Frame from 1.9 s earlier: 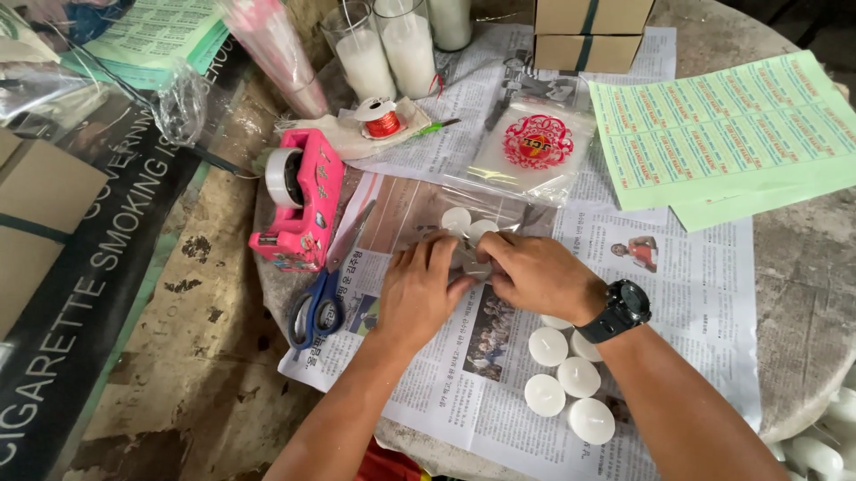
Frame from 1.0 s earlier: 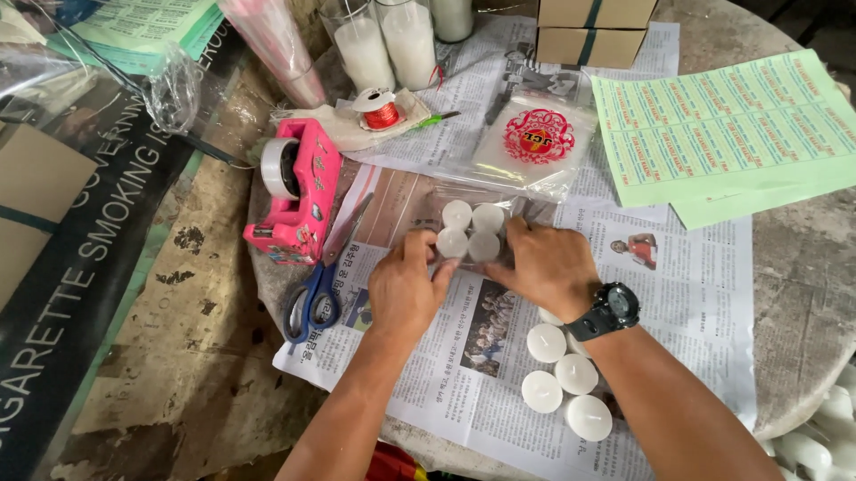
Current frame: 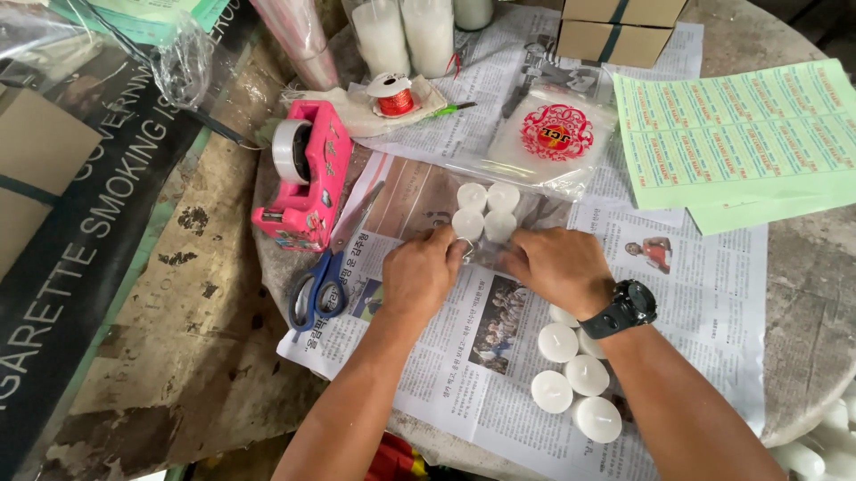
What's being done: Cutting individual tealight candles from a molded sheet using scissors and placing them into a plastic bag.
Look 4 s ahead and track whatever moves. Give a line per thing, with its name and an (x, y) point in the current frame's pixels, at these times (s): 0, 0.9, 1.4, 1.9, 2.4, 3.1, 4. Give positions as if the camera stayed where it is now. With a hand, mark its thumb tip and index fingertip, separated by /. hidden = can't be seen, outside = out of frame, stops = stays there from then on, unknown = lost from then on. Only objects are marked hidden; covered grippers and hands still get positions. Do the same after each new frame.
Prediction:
white tealight candle: (563, 314) (576, 314) (489, 298) (482, 266) (470, 249) stops
white tealight candle: (593, 342) (593, 342) (593, 342) (593, 342) (593, 342) (603, 338) (496, 265)
left hand: (463, 248)/(448, 246) (553, 325)/(587, 297) (500, 316)/(492, 274) (486, 280)/(477, 251) (480, 273)/(458, 238) (613, 364)/(589, 322) (497, 281)/(501, 261)
right hand: (503, 259)/(531, 264) (549, 218)/(552, 198) (521, 259)/(529, 227) (507, 263)/(513, 246) (509, 259)/(512, 248) (523, 244)/(523, 230) (515, 263)/(515, 247)

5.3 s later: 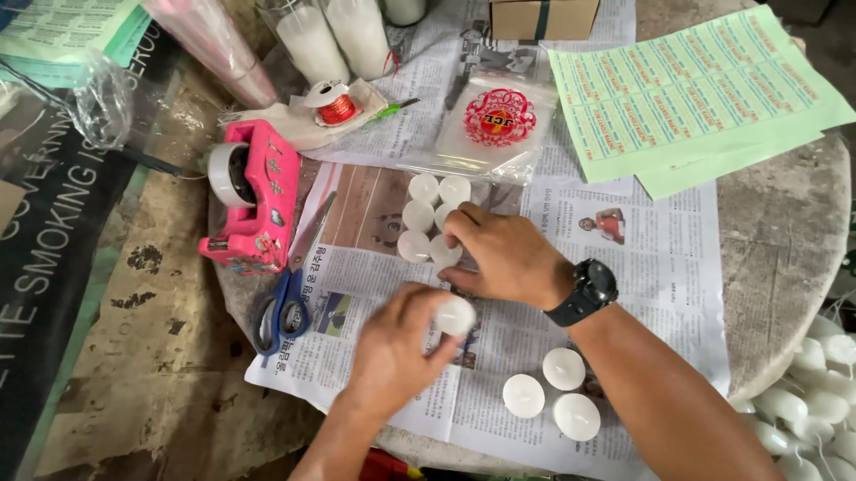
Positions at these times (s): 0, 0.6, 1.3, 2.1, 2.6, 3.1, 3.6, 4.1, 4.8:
clear plastic bag of tealights: (436, 219) (434, 219) (426, 221) (408, 222) (402, 231) (399, 231) (409, 228) (406, 231) (394, 225)
white tealight candle: (413, 246) (413, 244) (404, 244) (392, 244) (386, 254) (390, 252) (398, 241) hidden hidden
white tealight candle: (455, 315) (412, 275) (405, 275) (393, 273) (386, 282) (386, 280) (392, 274) (404, 276) (393, 261)
left hand: (458, 329)/(443, 297) (421, 296)/(404, 246) (407, 300)/(391, 245) (417, 288)/(383, 271) (413, 298)/(376, 300) (403, 300)/(380, 294) (397, 297)/(367, 286) (391, 293)/(383, 301) (382, 303)/(371, 317)
right hand: (445, 274)/(456, 244) (462, 265)/(458, 247) (430, 275)/(410, 250) (403, 282)/(397, 289) (397, 297)/(399, 303) (398, 291)/(399, 296) (420, 295)/(400, 252) (415, 295)/(392, 249) (420, 270)/(404, 246)

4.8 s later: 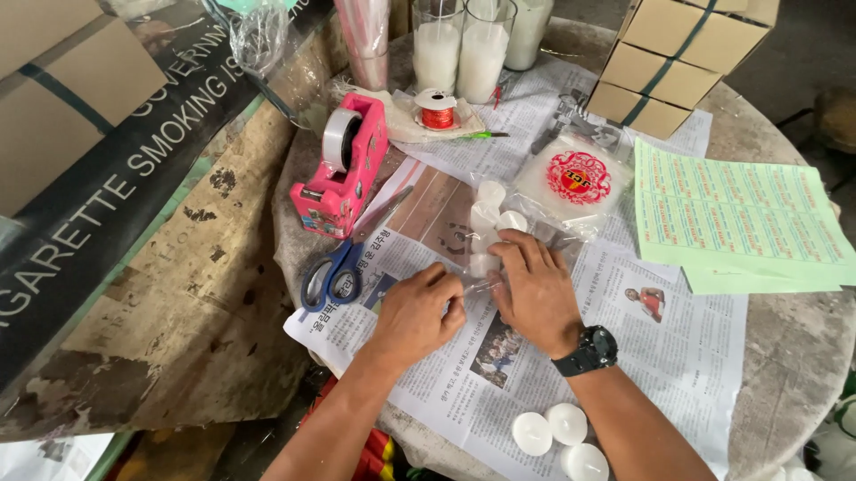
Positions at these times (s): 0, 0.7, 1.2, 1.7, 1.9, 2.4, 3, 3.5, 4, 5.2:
white tealight candle: (483, 265) (483, 266) (479, 272) (480, 263) (485, 263) (493, 259) (497, 252) stops
white tealight candle: (532, 433) (532, 433) (532, 433) (532, 433) (532, 433) (532, 433) (511, 364) (489, 286) (488, 263) hidden
white tealight candle: (566, 424) (566, 424) (566, 424) (566, 424) (566, 424) (566, 424) (566, 424) (566, 424) (566, 424) (482, 294)
left hand: (462, 298)/(449, 307) (462, 301)/(461, 259) (461, 298)/(460, 271) (466, 289)/(454, 275) (466, 292)/(458, 281) (478, 303)/(458, 273) (537, 376)/(534, 339) (500, 300)/(497, 280) (493, 279)/(488, 267) (487, 309)/(478, 281)
right hand: (497, 282)/(492, 255) (499, 292)/(492, 256) (485, 297)/(492, 269) (507, 300)/(514, 251) (511, 295)/(525, 255) (509, 279)/(524, 262) (510, 280)/(526, 262) (523, 288)/(525, 259) (515, 300)/(514, 295) (508, 288)/(502, 265)

